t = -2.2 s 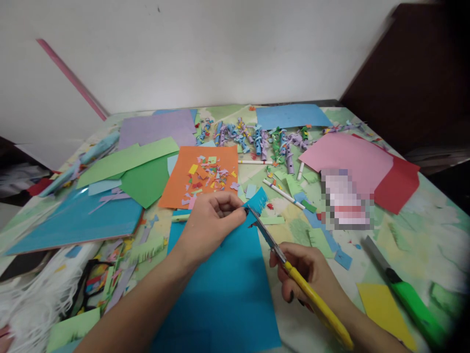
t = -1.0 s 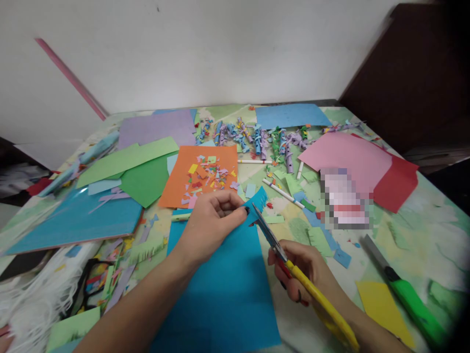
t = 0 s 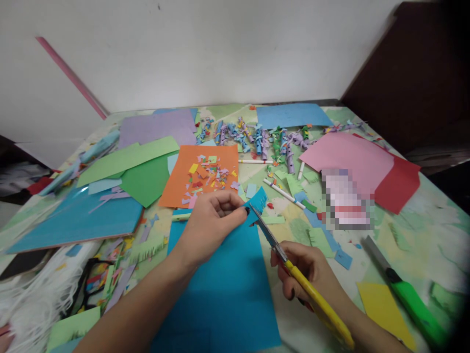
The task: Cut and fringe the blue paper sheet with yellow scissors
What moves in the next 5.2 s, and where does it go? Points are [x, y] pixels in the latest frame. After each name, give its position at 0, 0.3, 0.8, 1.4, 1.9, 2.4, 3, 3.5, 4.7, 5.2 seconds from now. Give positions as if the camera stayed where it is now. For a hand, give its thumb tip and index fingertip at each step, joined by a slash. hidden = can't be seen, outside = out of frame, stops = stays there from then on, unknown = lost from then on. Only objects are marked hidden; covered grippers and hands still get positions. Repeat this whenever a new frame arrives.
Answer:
right hand: [272, 299]/[277, 272] [270, 298]/[276, 270] [288, 292]/[273, 273] [272, 295]/[274, 273] [269, 297]/[276, 272] [274, 295]/[273, 272] [271, 292]/[275, 273] [276, 301]/[271, 271] [274, 291]/[276, 271] [278, 290]/[274, 271]

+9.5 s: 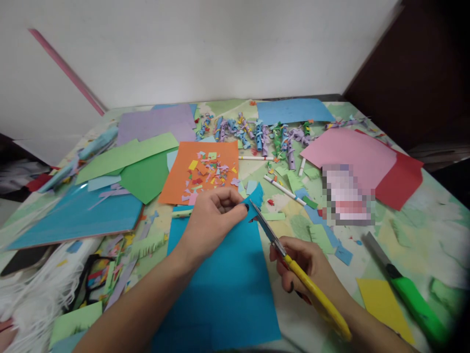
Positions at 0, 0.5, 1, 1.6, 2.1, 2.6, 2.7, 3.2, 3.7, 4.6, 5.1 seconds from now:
right hand: [267, 293]/[277, 266] [272, 288]/[273, 267] [270, 287]/[275, 267] [272, 288]/[278, 267] [270, 290]/[278, 267] [270, 285]/[274, 267] [269, 285]/[274, 267] [272, 287]/[278, 268] [272, 286]/[270, 265] [270, 286]/[277, 267] [277, 286]/[273, 266]

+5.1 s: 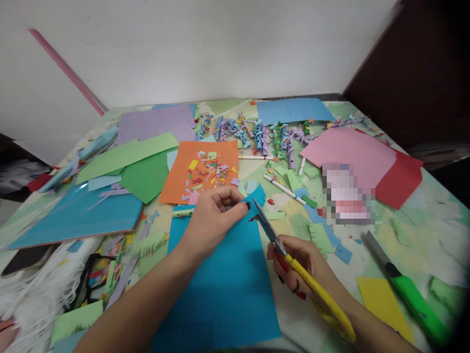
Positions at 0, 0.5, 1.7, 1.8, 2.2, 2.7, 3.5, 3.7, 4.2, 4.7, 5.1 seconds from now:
right hand: [277, 285]/[273, 264] [278, 284]/[273, 265] [279, 282]/[273, 263] [278, 285]/[273, 264] [273, 284]/[275, 266] [275, 284]/[277, 266] [291, 279]/[278, 268] [284, 279]/[277, 266] [283, 281]/[277, 265] [276, 279]/[277, 265] [289, 279]/[275, 265]

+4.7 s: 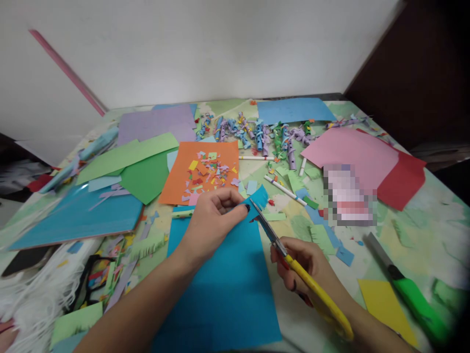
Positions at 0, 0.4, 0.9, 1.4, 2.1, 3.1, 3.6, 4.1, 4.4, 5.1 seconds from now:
right hand: [277, 282]/[277, 267] [290, 282]/[275, 267] [278, 285]/[276, 266] [271, 281]/[276, 266] [276, 286]/[275, 266] [268, 286]/[277, 266] [272, 286]/[273, 266] [273, 284]/[277, 267] [269, 284]/[276, 266] [274, 282]/[272, 266]

